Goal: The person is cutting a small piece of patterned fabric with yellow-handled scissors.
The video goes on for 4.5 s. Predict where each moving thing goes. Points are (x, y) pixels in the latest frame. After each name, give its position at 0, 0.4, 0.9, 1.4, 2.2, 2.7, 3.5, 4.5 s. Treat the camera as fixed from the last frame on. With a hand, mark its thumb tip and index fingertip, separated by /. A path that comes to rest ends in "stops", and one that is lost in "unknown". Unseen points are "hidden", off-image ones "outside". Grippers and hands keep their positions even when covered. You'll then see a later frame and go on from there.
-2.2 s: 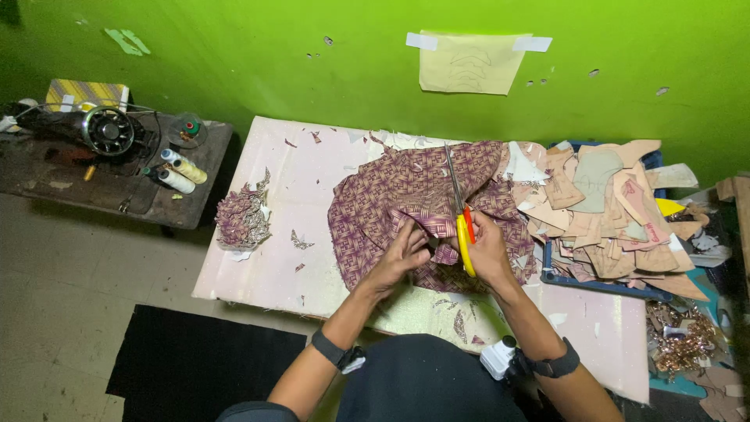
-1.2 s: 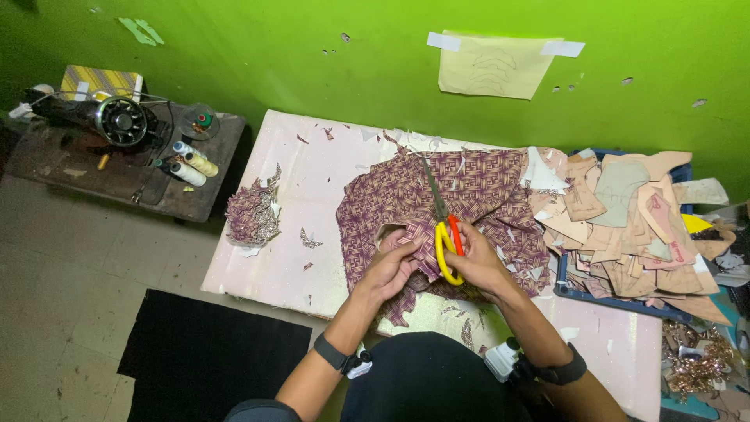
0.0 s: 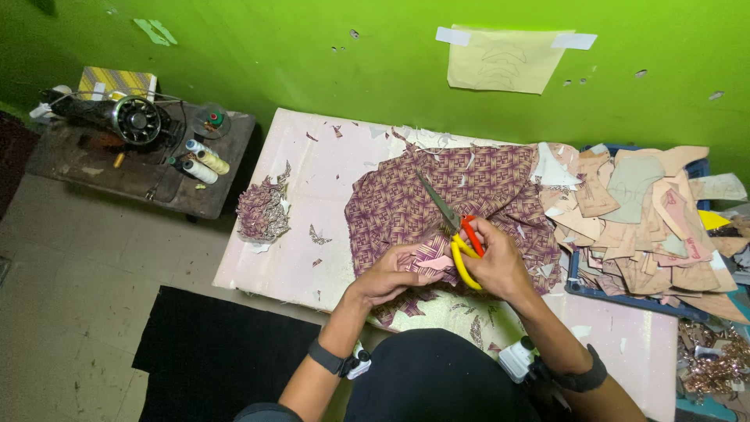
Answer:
yellow and red handled scissors: (455, 230) (445, 231) (441, 234) (485, 229) (488, 219) (486, 219) (486, 223) (494, 223)
purple patterned fabric: (445, 217) (447, 217) (448, 216) (443, 216) (458, 209) stops
small pink template with fabric piece: (435, 263) (428, 266) (427, 263) (431, 234) (448, 235) (449, 239) stops
left hand: (425, 280)/(442, 250) (407, 239)/(437, 239) (427, 258)/(444, 245) (428, 247)/(438, 226) (448, 249)/(449, 223) (446, 251)/(449, 235) stops
right hand: (453, 254)/(459, 238) (448, 254)/(452, 231) (443, 255)/(449, 228) (467, 247)/(477, 242) (456, 233)/(476, 221) (457, 234)/(473, 221) (455, 238)/(471, 227) (465, 242)/(481, 232)

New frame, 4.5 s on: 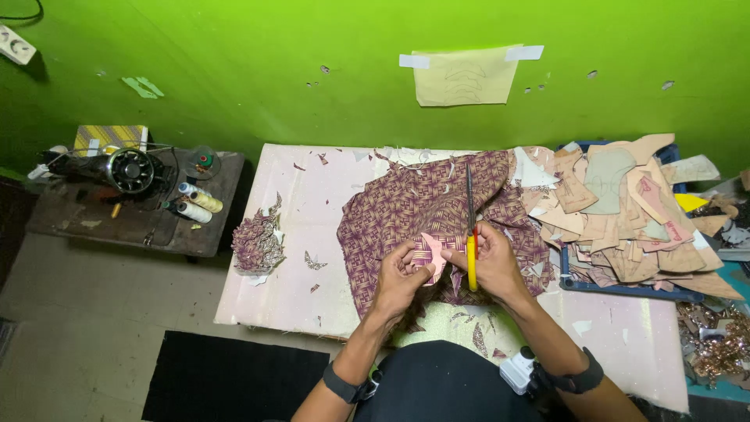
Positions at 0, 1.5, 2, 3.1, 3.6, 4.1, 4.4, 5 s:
yellow and red handled scissors: (472, 232) (494, 284) (468, 294) (462, 282) (464, 285) stops
small pink template with fabric piece: (435, 257) (420, 241) (425, 241) (424, 242) (424, 246) (421, 248) (430, 252) (433, 259)
left hand: (433, 269)/(432, 248) (421, 252)/(405, 218) (426, 253)/(410, 220) (422, 257)/(403, 220) (422, 261)/(407, 221) (418, 263)/(405, 222) (426, 270)/(412, 229) (428, 276)/(423, 233)
right hand: (447, 254)/(461, 242) (481, 287)/(490, 293) (467, 295)/(466, 320) (458, 283)/(467, 304) (463, 288)/(475, 316) (465, 289)/(470, 314) (467, 285)/(470, 310) (477, 292)/(471, 313)

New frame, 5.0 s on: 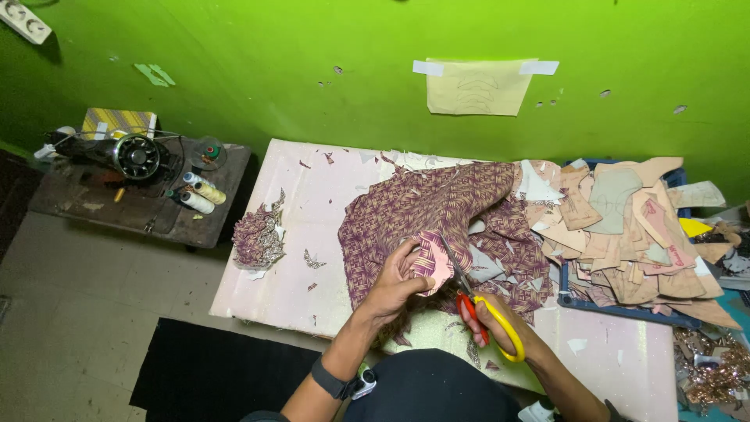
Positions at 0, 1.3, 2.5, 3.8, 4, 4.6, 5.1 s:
yellow and red handled scissors: (471, 297) (472, 298) (473, 300) (473, 305) (468, 312) (459, 324) (460, 324)
small pink template with fabric piece: (439, 266) (441, 270) (440, 273) (439, 277) (435, 286) (419, 299) (419, 299)
left hand: (434, 283)/(430, 239) (434, 286)/(433, 243) (431, 290)/(431, 245) (427, 294)/(443, 275) (426, 301)/(440, 280) (409, 316)/(422, 285) (410, 313)/(416, 291)
right hand: (481, 303)/(472, 323) (489, 302)/(481, 332) (493, 302)/(478, 333) (488, 309)/(476, 339) (479, 314)/(466, 340) (470, 321)/(463, 355) (468, 323)/(459, 354)

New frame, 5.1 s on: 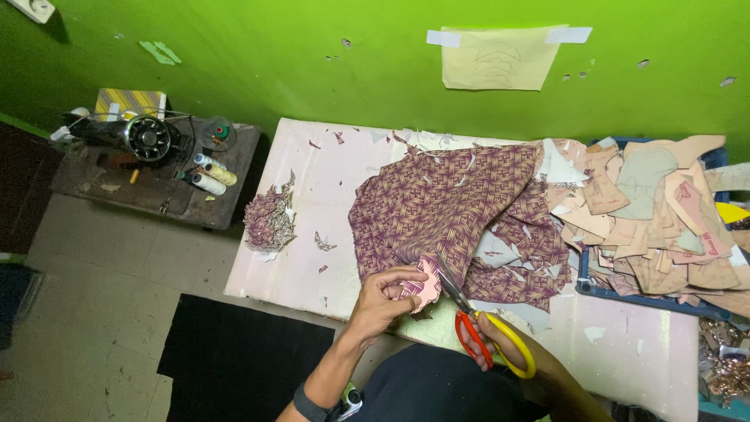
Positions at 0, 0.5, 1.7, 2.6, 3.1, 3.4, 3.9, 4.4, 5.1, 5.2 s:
yellow and red handled scissors: (471, 312) (467, 315) (467, 300) (444, 308) (435, 303) (438, 310) (424, 300) (428, 295) (416, 274) (424, 256)
small pink template with fabric piece: (428, 287) (429, 290) (415, 288) (380, 293) (374, 302) (373, 307) (376, 314) (366, 318) (351, 319) (363, 307)
left hand: (419, 302)/(425, 279) (421, 306)/(431, 279) (400, 299)/(418, 275) (371, 301)/(380, 275) (365, 315)/(375, 288) (364, 318)/(374, 290) (367, 327)/(377, 298) (351, 328)/(369, 300) (339, 336)/(358, 305) (355, 322)/(368, 291)
right hand: (480, 310)/(470, 342) (476, 315)/(468, 350) (482, 303)/(478, 332) (456, 304)/(454, 334) (442, 295)/(442, 329) (448, 296)/(453, 337) (433, 288)/(434, 316) (443, 283)/(456, 314) (421, 286)/(432, 298) (414, 290)/(423, 286)

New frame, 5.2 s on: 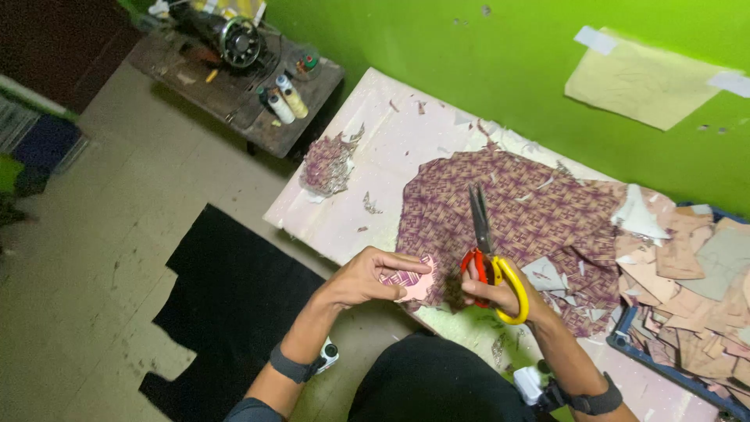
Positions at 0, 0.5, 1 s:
yellow and red handled scissors: (487, 256) (670, 288) outside
small pink template with fabric piece: (416, 282) (582, 279) (744, 376)
left hand: (403, 294)/(425, 270) (570, 307)/(601, 271) (748, 366)/outside
right hand: (466, 285)/(474, 285) (592, 283)/(620, 291) outside

